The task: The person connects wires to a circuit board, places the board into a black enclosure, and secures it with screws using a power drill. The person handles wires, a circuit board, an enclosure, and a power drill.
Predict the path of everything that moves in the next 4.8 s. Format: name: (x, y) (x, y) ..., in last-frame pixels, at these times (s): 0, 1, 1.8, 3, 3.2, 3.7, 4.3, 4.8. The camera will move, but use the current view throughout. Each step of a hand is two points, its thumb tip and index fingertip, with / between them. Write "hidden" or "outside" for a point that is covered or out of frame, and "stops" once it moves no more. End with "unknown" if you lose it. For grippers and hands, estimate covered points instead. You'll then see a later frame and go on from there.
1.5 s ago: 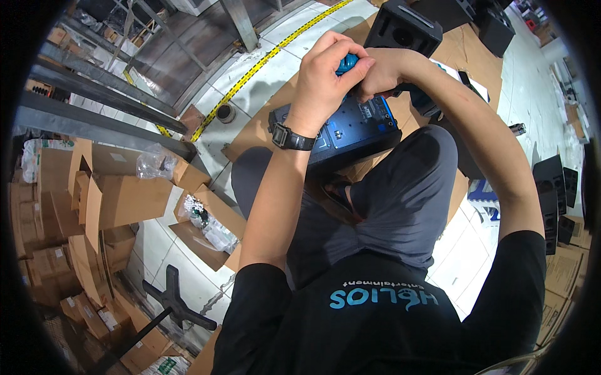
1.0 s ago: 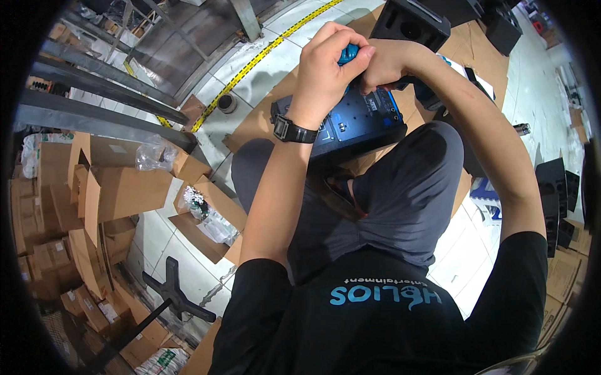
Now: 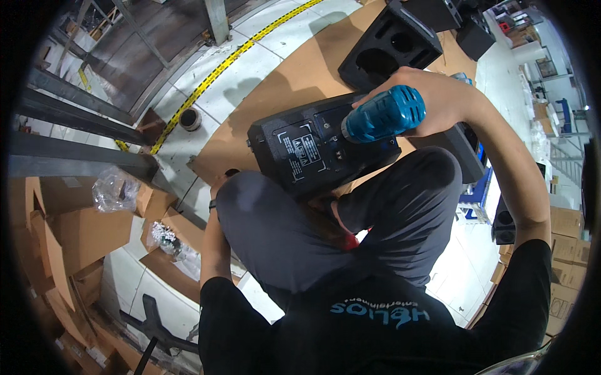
teal cordless power drill: (387, 114) (393, 121) (471, 121) (498, 209) (481, 186) (442, 148) (432, 140) (437, 130)
left hand: (235, 177)/(231, 176) (234, 183)/(230, 179) (184, 189)/(182, 180) (358, 162)/(365, 157) (354, 161)/(355, 156) (348, 166)/(354, 155) (349, 166)/(352, 154) (478, 136)/(473, 131)
right hand: (402, 131)/(383, 109) (407, 137)/(392, 120) (470, 148)/(454, 100) (491, 208)/(489, 180) (483, 212)/(472, 171) (450, 175)/(443, 153) (442, 168)/(437, 151) (428, 168)/(431, 157)

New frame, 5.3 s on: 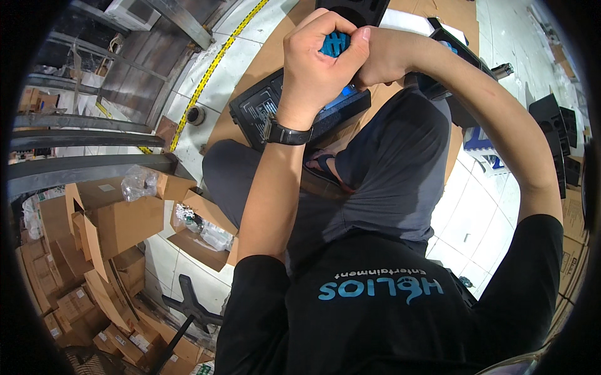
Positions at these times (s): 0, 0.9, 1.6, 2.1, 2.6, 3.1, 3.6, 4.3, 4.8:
teal cordless power drill: (334, 45) (337, 45) (376, 68) (374, 65) (365, 72) (388, 36) (472, 76) (450, 67) (426, 43)
left hand: (364, 36)/(352, 38) (364, 37)/(351, 35) (187, 93)/(190, 94) (253, 161)/(253, 163) (235, 159)/(234, 159) (203, 132)/(200, 124) (277, 99)/(281, 90) (286, 99)/(290, 90) (280, 90)/(284, 80)
right hand: (361, 86)/(371, 80) (367, 86)/(368, 73) (398, 84)/(376, 48) (389, 80)/(357, 62) (381, 83)/(357, 66) (415, 54)/(382, 24) (459, 84)/(436, 48) (456, 93)/(430, 49) (441, 67)/(415, 21)

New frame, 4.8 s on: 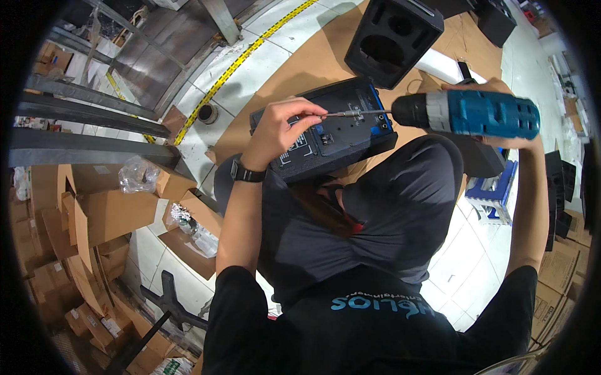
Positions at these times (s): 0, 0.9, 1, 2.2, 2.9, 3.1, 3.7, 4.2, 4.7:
teal cordless power drill: (472, 113) (393, 37) (393, 37) (385, 42) (375, 38) (376, 38) (376, 48) stops
small dark screw: (325, 114) (325, 90) (325, 91) (326, 94) (321, 92) (322, 92) hidden hidden hidden
left hand: (317, 121)/(323, 111) (328, 99)/(326, 87) (328, 100)/(326, 88) (328, 103)/(329, 88) (325, 102)/(324, 84) (325, 102)/(323, 84) (318, 93)/(312, 73) (240, 165)/(240, 164) (256, 173)/(254, 172)
right hand: (479, 139)/(470, 90) (410, 66)/(402, 60) (410, 65)/(401, 59) (398, 69)/(395, 59) (387, 67)/(388, 60) (389, 69)/(390, 61) (395, 77)/(386, 64) (394, 68)/(354, 48) (388, 71)/(355, 45)

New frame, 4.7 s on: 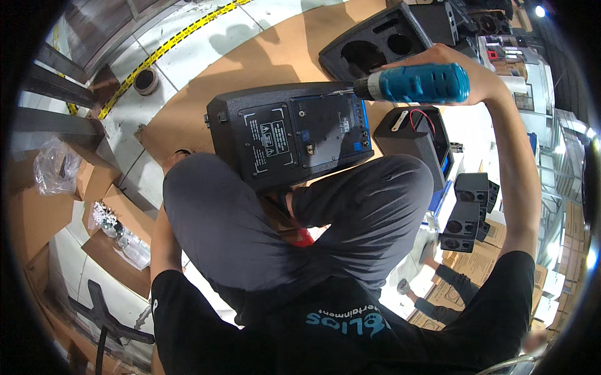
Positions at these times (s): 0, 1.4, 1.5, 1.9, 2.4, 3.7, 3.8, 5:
teal cordless power drill: (418, 84) (487, 210) (484, 234) (480, 246) (480, 244) (441, 160) (443, 161) (428, 148)
small dark screw: hidden (257, 135) (292, 158) (376, 205) (363, 176) (365, 155) (366, 155) hidden
left hand: (189, 161)/(185, 160) (247, 162)/(252, 139) (272, 170)/(284, 149) (360, 216)/(376, 196) (355, 183)/(358, 161) (339, 159)/(348, 144) (339, 159)/(348, 145) (330, 156)/(335, 137)
right hand: (420, 108)/(394, 66) (477, 194)/(483, 175) (476, 222)/(486, 206) (475, 237)/(481, 223) (470, 240)/(484, 221) (441, 186)/(438, 164) (442, 186)/(441, 166) (432, 175)/(429, 153)

